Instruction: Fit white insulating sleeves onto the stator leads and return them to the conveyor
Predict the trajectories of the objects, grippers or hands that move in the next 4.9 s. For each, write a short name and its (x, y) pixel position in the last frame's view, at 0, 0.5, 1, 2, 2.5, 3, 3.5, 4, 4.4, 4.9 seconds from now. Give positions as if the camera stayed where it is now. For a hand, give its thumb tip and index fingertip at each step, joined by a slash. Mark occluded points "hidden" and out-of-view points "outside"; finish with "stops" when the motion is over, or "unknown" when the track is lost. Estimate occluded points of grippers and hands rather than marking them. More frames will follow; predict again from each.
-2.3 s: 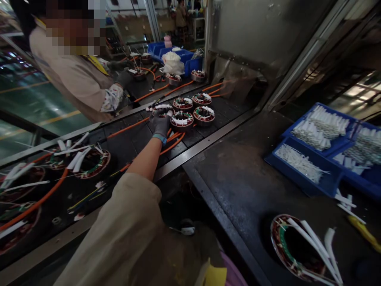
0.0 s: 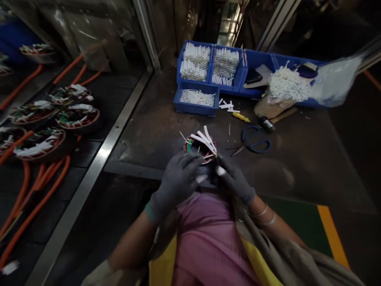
stator with white sleeves and orange cable: (200, 149) (182, 157) (185, 156) (184, 154) (188, 153) stops
thin white cable tie: (229, 129) (229, 129) (229, 129) hidden hidden (213, 174) (205, 175) hidden hidden hidden
left hand: (199, 171)/(199, 160) (197, 166)/(192, 160) (199, 163)/(193, 162) (199, 161)/(195, 159) (200, 159)/(199, 155) (197, 158)/(197, 162) (192, 157)/(194, 158) (193, 156)/(196, 152) (194, 157)/(197, 156) (195, 161)/(196, 161)
right hand: (215, 167)/(209, 155) (242, 151)/(237, 139) (230, 131)/(232, 128) (263, 90)/(260, 83) (266, 92)/(267, 88) (235, 182)/(233, 179) (218, 178)/(211, 177) (203, 163)/(201, 160) (199, 163)/(198, 159) (210, 163)/(207, 168)

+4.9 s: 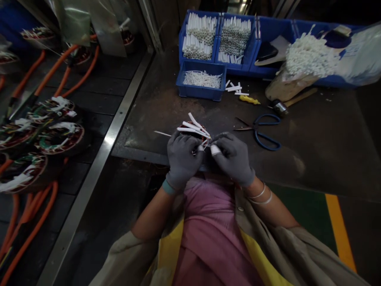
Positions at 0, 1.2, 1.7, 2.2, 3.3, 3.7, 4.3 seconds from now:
stator with white sleeves and orange cable: (194, 141) (196, 142) (205, 137) (204, 137) (200, 145) stops
white insulating sleeve: hidden hidden hidden (252, 81) (205, 157) (195, 157) hidden
left hand: (199, 146)/(200, 146) (195, 128)/(198, 129) (199, 145)/(207, 121) (206, 153)/(209, 130) (203, 157)/(201, 148) (197, 155)/(193, 151) (189, 153)/(188, 152)
right hand: (215, 147)/(211, 152) (221, 197)/(218, 199) (207, 130)/(196, 126) (256, 90)/(256, 88) (210, 163)/(201, 154) (212, 162)/(199, 152) (205, 157)/(197, 148)

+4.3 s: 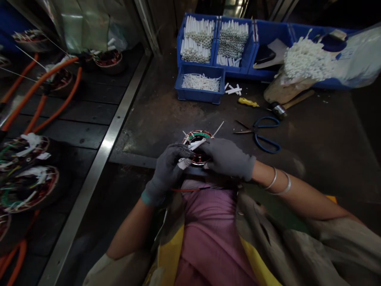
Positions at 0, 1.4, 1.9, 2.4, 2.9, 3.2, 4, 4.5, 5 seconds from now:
left hand: (189, 158)/(189, 157) (198, 162)/(195, 161) (193, 169)/(187, 157) (202, 159)/(197, 148) (200, 162)/(198, 149) (203, 159)/(199, 151) (203, 162)/(201, 153) (201, 162)/(202, 152) (199, 160)/(200, 156)
right hand: (205, 162)/(197, 152) (208, 162)/(207, 153) (215, 155)/(214, 138) (207, 177)/(208, 180) (204, 167)/(208, 169) (204, 172)/(207, 179) (215, 157)/(216, 165) (208, 166)/(208, 156) (203, 163)/(203, 156)

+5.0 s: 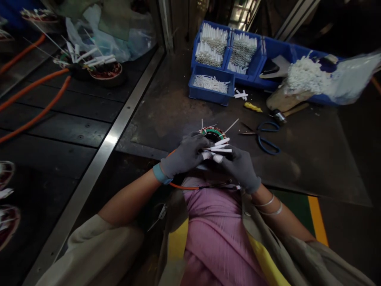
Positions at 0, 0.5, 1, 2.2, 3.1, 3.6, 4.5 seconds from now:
thin white cable tie: (202, 124) (201, 125) (203, 123) (199, 125) (193, 128) stops
left hand: (211, 154)/(212, 150) (209, 155)/(212, 149) (213, 149)/(208, 151) (222, 153)/(218, 150) (219, 149)/(215, 146) (220, 148)/(219, 144) (223, 149)/(225, 142)
right hand: (215, 156)/(214, 150) (219, 166)/(220, 175) (223, 159)/(224, 165) (221, 149)/(221, 147) (226, 149)/(225, 148) (289, 97)/(291, 92) (278, 132)/(282, 128)

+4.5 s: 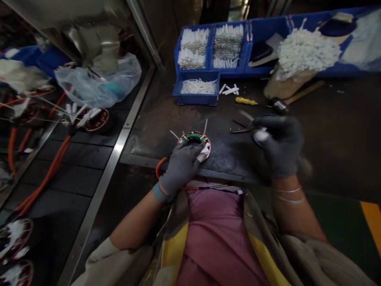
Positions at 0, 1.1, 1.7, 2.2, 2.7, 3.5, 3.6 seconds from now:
stator with white sleeves and orange cable: (194, 149) (196, 149) (195, 148) (195, 148) (191, 148) (191, 137) (190, 137)
thin white cable tie: (175, 135) (176, 135) (176, 135) (176, 136) (174, 136) (165, 142) hidden
thin white cable tie: (246, 116) (185, 135) (185, 134) (199, 156) (198, 144) (196, 126) (195, 127)
left hand: (206, 154)/(209, 146) (203, 155)/(208, 144) (205, 154)/(208, 148) (203, 154)/(200, 152) (205, 155)/(200, 159) (195, 145)/(199, 137) (194, 145)/(199, 138)
right hand: (257, 131)/(262, 125) (209, 158)/(205, 155) (212, 159)/(207, 155) (209, 157)/(205, 158) (202, 147)/(200, 148) (294, 58)/(289, 55) (285, 78)/(280, 73)

